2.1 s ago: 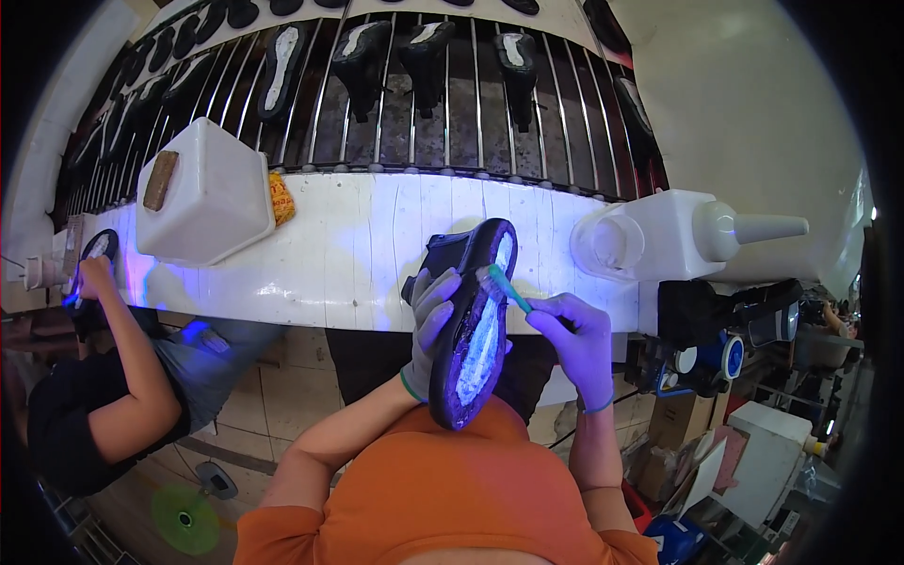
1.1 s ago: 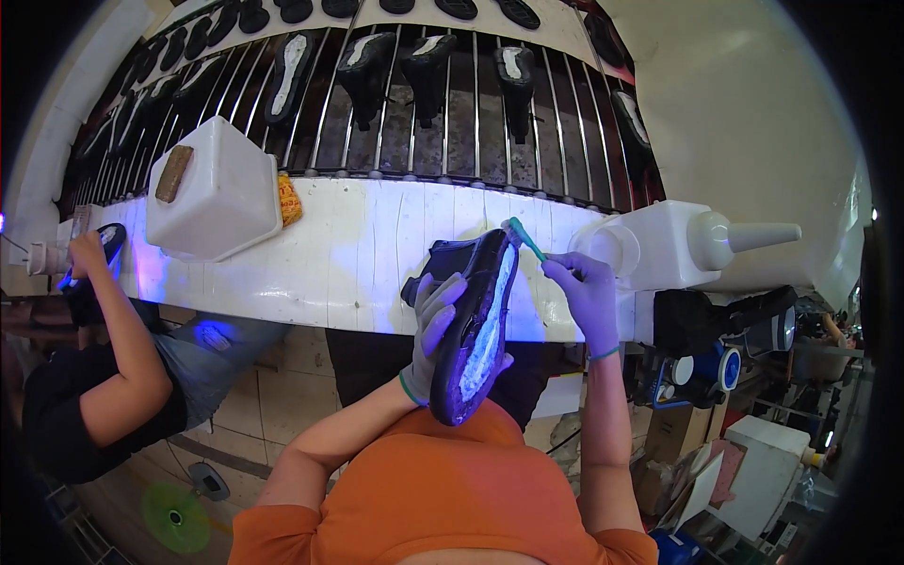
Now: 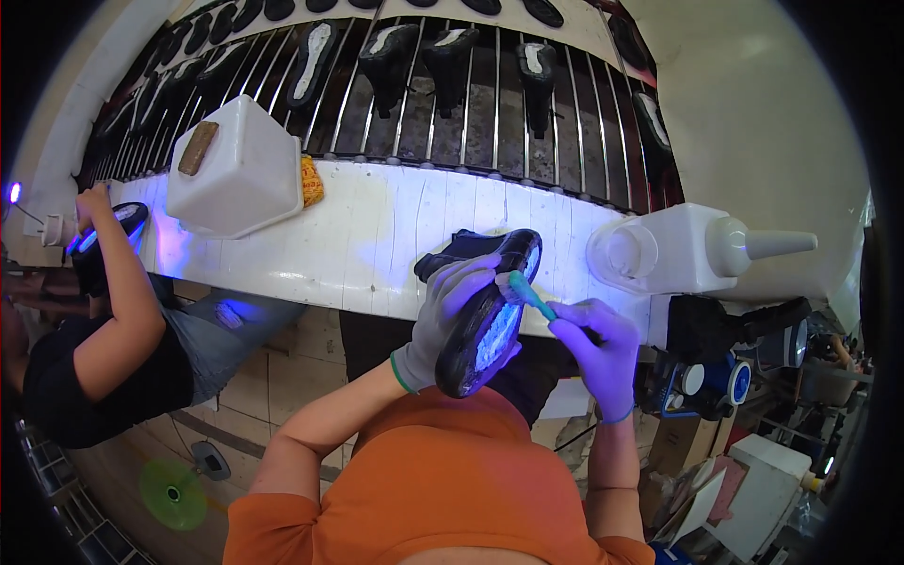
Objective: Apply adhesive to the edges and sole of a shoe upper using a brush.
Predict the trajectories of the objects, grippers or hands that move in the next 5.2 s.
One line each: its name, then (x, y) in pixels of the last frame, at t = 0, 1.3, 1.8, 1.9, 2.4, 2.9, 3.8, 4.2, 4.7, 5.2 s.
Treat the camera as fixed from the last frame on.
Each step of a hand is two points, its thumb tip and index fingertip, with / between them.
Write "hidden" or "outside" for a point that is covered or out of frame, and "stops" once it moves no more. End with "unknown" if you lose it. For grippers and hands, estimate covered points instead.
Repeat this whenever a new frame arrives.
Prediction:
black shoe upper with white underside: (487, 311) (502, 252) (435, 236) (419, 232) (377, 274) (456, 272) (494, 292) (499, 299) (484, 274) (475, 249)
green toothbrush: (535, 299) (555, 187) (621, 273) (621, 274) (618, 270) (561, 239) (545, 161) (557, 246) (544, 354) (533, 311)
left hand: (517, 343)/(491, 279) (479, 286)/(523, 247) (417, 296)/(433, 228) (407, 286)/(413, 236) (346, 241)/(411, 262) (410, 226)/(458, 228) (501, 307)/(482, 230) (500, 300)/(497, 251) (479, 252)/(478, 238) (450, 205)/(469, 208)
right hand: (549, 331)/(552, 313) (588, 232)/(588, 207) (626, 300)/(633, 292) (622, 297)/(632, 290) (622, 290)/(615, 283) (582, 270)/(570, 239) (578, 200)/(574, 169) (601, 270)/(587, 234) (579, 354)/(563, 328) (572, 318)/(557, 292)

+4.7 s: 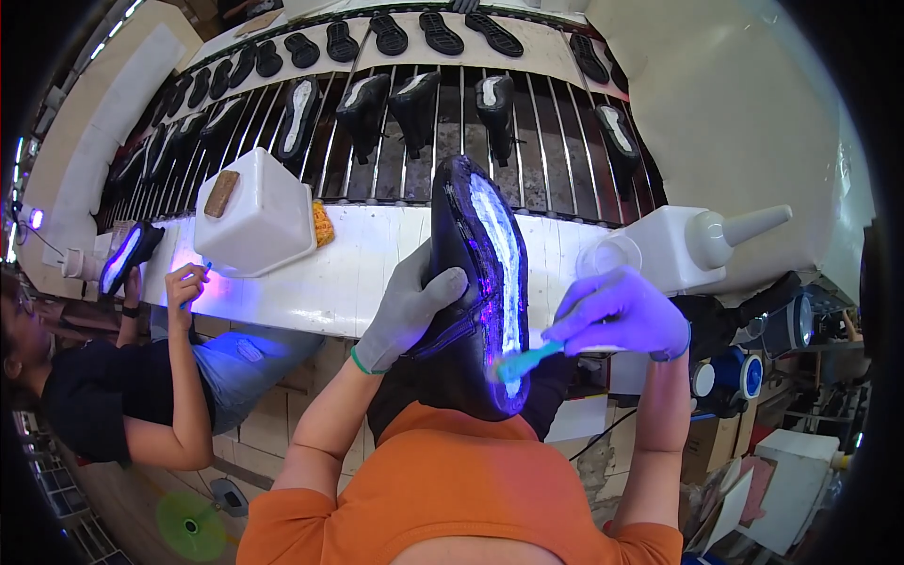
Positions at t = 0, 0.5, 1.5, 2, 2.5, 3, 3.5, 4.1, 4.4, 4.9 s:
black shoe upper with white underside: (477, 290) (472, 270) (488, 365) (482, 373) (476, 371) (476, 329) (455, 280) (426, 279) (395, 261) (521, 108)
green toothbrush: (537, 355) (522, 320) (512, 345) (506, 330) (533, 339) (506, 301) (555, 193) (567, 283) (576, 286) (579, 294)
left hand: (469, 268)/(472, 261) (446, 234)/(464, 237) (510, 299)/(541, 307) (539, 376)/(535, 390) (540, 383)/(525, 395) (478, 245)/(513, 258) (436, 230)/(449, 237) (421, 353)/(405, 276) (394, 317)/(390, 264) (547, 132)/(532, 102)
right hand: (569, 353)/(550, 330) (560, 322)/(543, 300) (557, 338)/(536, 316) (552, 322)/(527, 299) (571, 321)/(546, 305) (555, 300)/(534, 274) (567, 219)/(564, 203) (562, 300)/(566, 289) (567, 306)/(572, 294) (567, 309)/(576, 297)

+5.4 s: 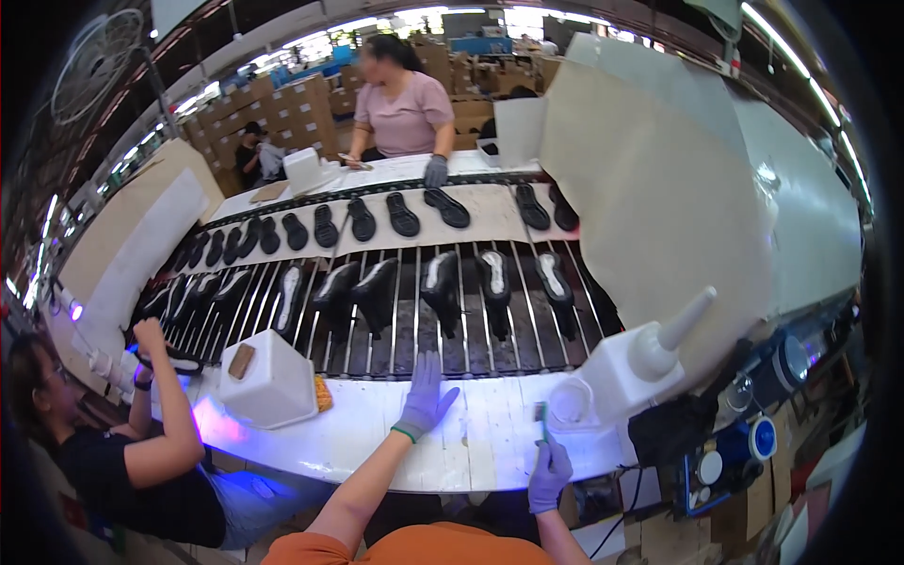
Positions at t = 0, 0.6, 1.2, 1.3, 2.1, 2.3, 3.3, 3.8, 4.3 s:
left hand: (458, 393)/(436, 357) (417, 379)/(409, 368) (409, 371)/(404, 359) (408, 371)/(405, 359) (415, 375)/(411, 365) (415, 376)/(411, 366) stops
right hand: (544, 445)/(545, 435) (481, 456)/(473, 450) (453, 442)/(447, 434) stops

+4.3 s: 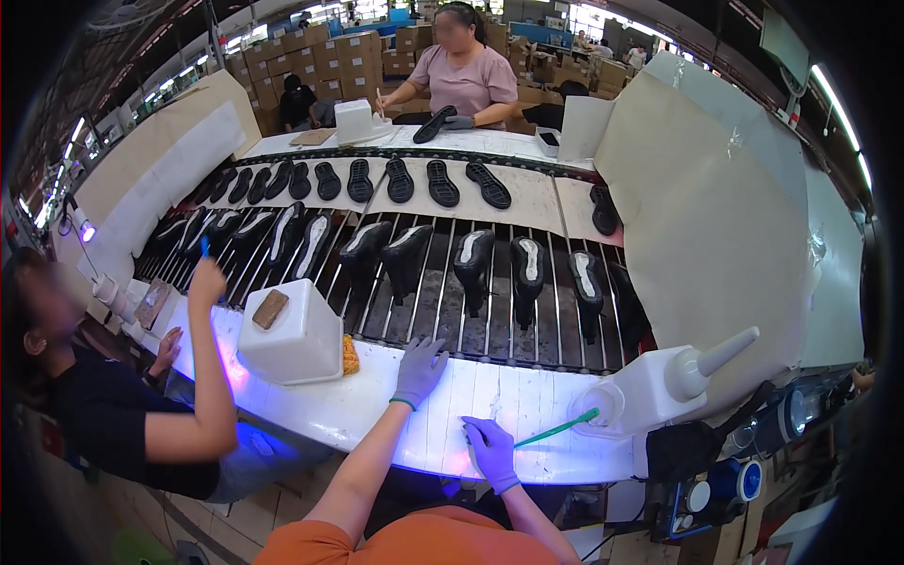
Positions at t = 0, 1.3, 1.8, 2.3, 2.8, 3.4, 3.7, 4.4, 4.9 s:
left hand: (445, 356)/(439, 340) (453, 351)/(427, 315) (453, 354)/(424, 317) (457, 354)/(435, 316) (461, 354)/(443, 317) stops
right hand: (471, 429)/(467, 420) (470, 428)/(468, 419) (424, 462)/(360, 448) unknown

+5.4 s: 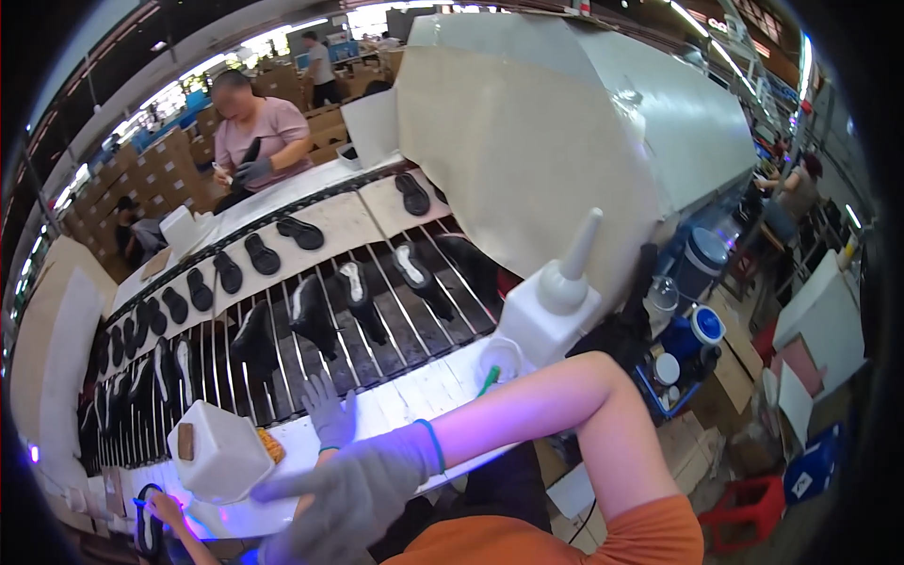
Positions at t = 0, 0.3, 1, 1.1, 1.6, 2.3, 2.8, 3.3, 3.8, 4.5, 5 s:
green toothbrush: (486, 384) (486, 384) (486, 384) (486, 384) (486, 384) (486, 384) (486, 384) (510, 396) (528, 371) (508, 355) (437, 470)
black shoe upper with white underside: (472, 266) (472, 266) (472, 266) (472, 266) (476, 268) (460, 250) (348, 462) (380, 480) (385, 483) (417, 474) (423, 475)
left hand: (353, 394)/(322, 372) (347, 393)/(311, 377) (376, 402)/(343, 373) (378, 401)/(345, 373) (375, 404)/(344, 377) (375, 395)/(339, 373) (385, 460)/(360, 443) (408, 483)/(389, 467) (419, 479)/(391, 455) (436, 470)/(398, 443) (440, 472)/(383, 465)
right hand: (297, 500)/(277, 530) (381, 503)/(360, 498) (452, 267)/(465, 244) (462, 233)/(473, 226) (480, 267)/(498, 239) (454, 249)/(477, 229) (499, 395)/(501, 382) (509, 395)/(506, 388) (537, 378)/(542, 371) (514, 373)/(502, 364) (457, 474)/(446, 460)

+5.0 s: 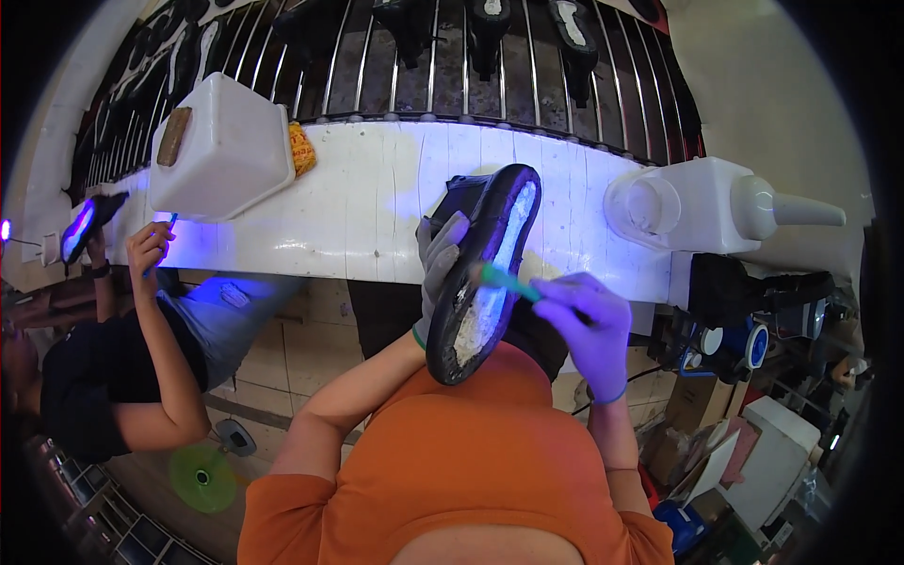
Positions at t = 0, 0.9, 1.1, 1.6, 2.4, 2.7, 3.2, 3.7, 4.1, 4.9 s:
green toothbrush: (520, 288) (562, 198) (539, 260) (538, 247) (537, 265) (516, 333) (541, 287) (545, 227) (544, 231) (646, 234)
black shoe upper with white underside: (482, 273) (493, 275) (485, 276) (487, 274) (492, 268) (496, 266) (510, 258) (512, 205) (487, 189) (430, 225)
left hand: (509, 284)/(450, 241) (522, 283)/(470, 249) (517, 285)/(461, 253) (514, 279)/(465, 251) (522, 276)/(476, 234) (521, 284)/(496, 211) (508, 332)/(561, 213) (472, 257)/(524, 209) (454, 245)/(491, 200) (382, 186)/(451, 185)
right hand: (541, 308)/(539, 283) (580, 221)/(582, 207) (561, 278)/(555, 260) (560, 275)/(556, 255) (561, 294)/(560, 268) (545, 349)/(542, 320) (585, 296)/(579, 263) (597, 227)/(589, 203) (595, 241)/(586, 213) (650, 249)/(642, 237)

